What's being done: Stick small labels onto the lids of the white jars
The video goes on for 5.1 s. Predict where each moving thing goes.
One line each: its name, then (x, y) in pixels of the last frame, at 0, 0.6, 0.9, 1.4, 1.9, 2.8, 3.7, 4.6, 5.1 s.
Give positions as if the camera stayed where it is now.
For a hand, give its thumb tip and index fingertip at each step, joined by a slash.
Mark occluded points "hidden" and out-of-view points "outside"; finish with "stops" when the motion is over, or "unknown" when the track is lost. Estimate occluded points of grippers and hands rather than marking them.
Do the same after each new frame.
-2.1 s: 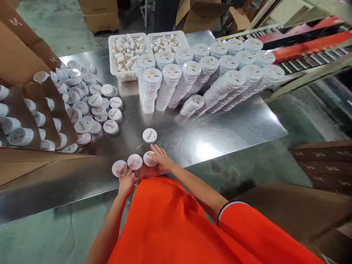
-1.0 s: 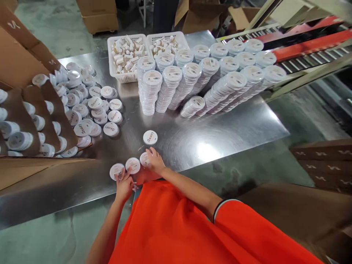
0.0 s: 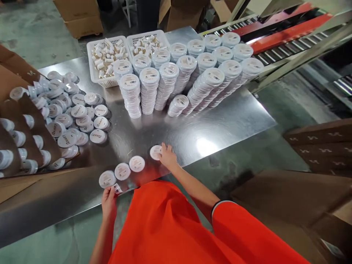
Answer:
white round jar: (156, 153) (157, 157) (152, 157) stops
white round jar: (98, 136) (98, 136) (98, 136) (98, 136) (99, 137) (111, 143) (165, 152) stops
strip of small labels: (117, 189) (118, 190) (117, 192) (108, 203) (95, 218) (105, 218) (142, 187) (166, 170) (171, 176)
left hand: (114, 186)/(114, 188) (116, 188)/(114, 191) (114, 190)/(113, 192) (103, 201)/(106, 205) (87, 219)/(93, 221) (99, 217)/(103, 219) (141, 184)/(139, 188) (169, 170)/(166, 176) (170, 166)/(166, 176)
right hand: (160, 154)/(162, 143) (159, 156)/(160, 148) (155, 156)/(155, 149) (134, 149)/(133, 140) (101, 142)/(96, 138) (115, 150)/(106, 138) (166, 163)/(161, 147) (169, 169)/(169, 171) (174, 158)/(173, 161)

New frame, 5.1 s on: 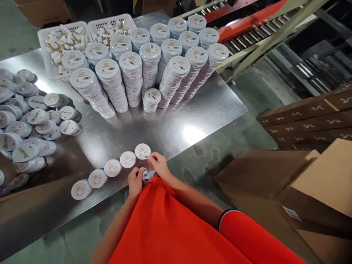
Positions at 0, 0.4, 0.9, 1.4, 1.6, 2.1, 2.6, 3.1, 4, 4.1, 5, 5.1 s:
strip of small labels: (146, 176) (152, 171) (151, 171) (147, 168) (143, 166) (132, 174) (130, 174) (134, 178) (134, 179) (130, 178) (116, 183) (119, 184)
left hand: (144, 166)/(141, 177) (149, 168)/(151, 167) (148, 168)/(150, 167) (145, 164)/(146, 169) (140, 164)/(140, 171) (133, 174)/(133, 177) (129, 171)/(128, 180) (133, 174)/(133, 179) (131, 173)/(131, 179) (128, 172)/(129, 177) unknown
right hand: (149, 157)/(149, 159) (149, 151)/(148, 154) (147, 152)/(148, 153) (149, 151)/(148, 151) (144, 160)/(142, 159) (133, 174)/(134, 171) (131, 170)/(132, 172) (135, 158)/(134, 162) (134, 158)/(134, 157) (133, 160)/(132, 159) (116, 179)/(118, 180) (118, 174)/(119, 176)

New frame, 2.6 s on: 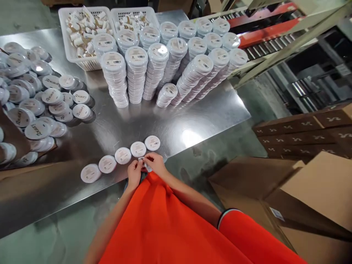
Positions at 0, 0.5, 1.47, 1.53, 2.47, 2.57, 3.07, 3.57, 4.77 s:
strip of small labels: (142, 162) (145, 167) (144, 167) (141, 166) (128, 169) (130, 171) (133, 176) (133, 175) (114, 175)
right hand: (143, 159)/(144, 161) (145, 149)/(145, 152) (145, 148)/(144, 147) (144, 149)/(142, 149) (129, 165)/(130, 167) (130, 161)/(131, 163) (129, 153)/(129, 156) (126, 154)/(129, 153) (114, 176)/(116, 174)

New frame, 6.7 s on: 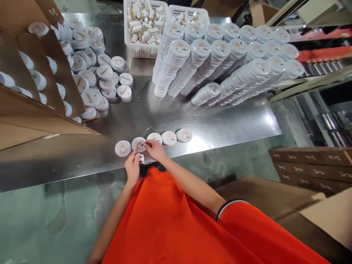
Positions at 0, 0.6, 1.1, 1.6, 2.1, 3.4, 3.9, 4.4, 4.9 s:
white round jar: (123, 148) (123, 148) (123, 148) (123, 148) (123, 148) (137, 144) (156, 138) (159, 139) (159, 139)
white round jar: (169, 138) (169, 138) (169, 138) (169, 138) (169, 138) (169, 138) (169, 138) (179, 133) (168, 132)
white round jar: (184, 135) (184, 135) (184, 135) (184, 135) (184, 135) (184, 135) (184, 135) (184, 135) (172, 137)
strip of small labels: (141, 158) (132, 161) (125, 166) (133, 167) (132, 168) (124, 179) (137, 174) (146, 163) (146, 158)
left hand: (139, 154)/(141, 154) (132, 160)/(133, 164) (122, 160)/(123, 170) (130, 161)/(129, 168) (130, 161)/(130, 167) (120, 175)/(121, 172) (135, 168)/(134, 168) (146, 157)/(143, 157) (148, 152)/(143, 148)
right hand: (143, 146)/(143, 146) (133, 160)/(134, 159) (128, 151)/(128, 153) (129, 147)/(129, 148) (126, 147)/(131, 146) (140, 153)/(136, 142) (155, 144)/(158, 134) (177, 141)/(181, 133) (169, 142)/(173, 134)

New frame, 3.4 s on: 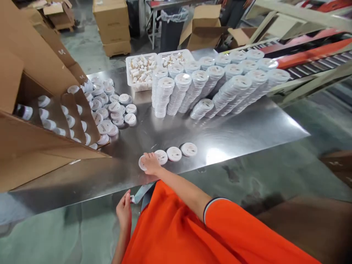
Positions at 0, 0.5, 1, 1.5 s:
white round jar: (144, 162) (160, 155) stops
white round jar: (174, 153) (174, 153) (184, 148) (170, 149)
white round jar: (189, 149) (189, 149) (189, 149) (175, 152)
strip of small labels: (134, 198) (145, 193) (152, 180) (153, 175)
left hand: (129, 193)/(131, 192) (143, 186)/(142, 187) (151, 174)/(150, 175) (153, 169)/(150, 166)
right hand: (147, 171)/(143, 161) (160, 161)/(162, 151) (182, 156)/(185, 148) (172, 158)/(174, 150)

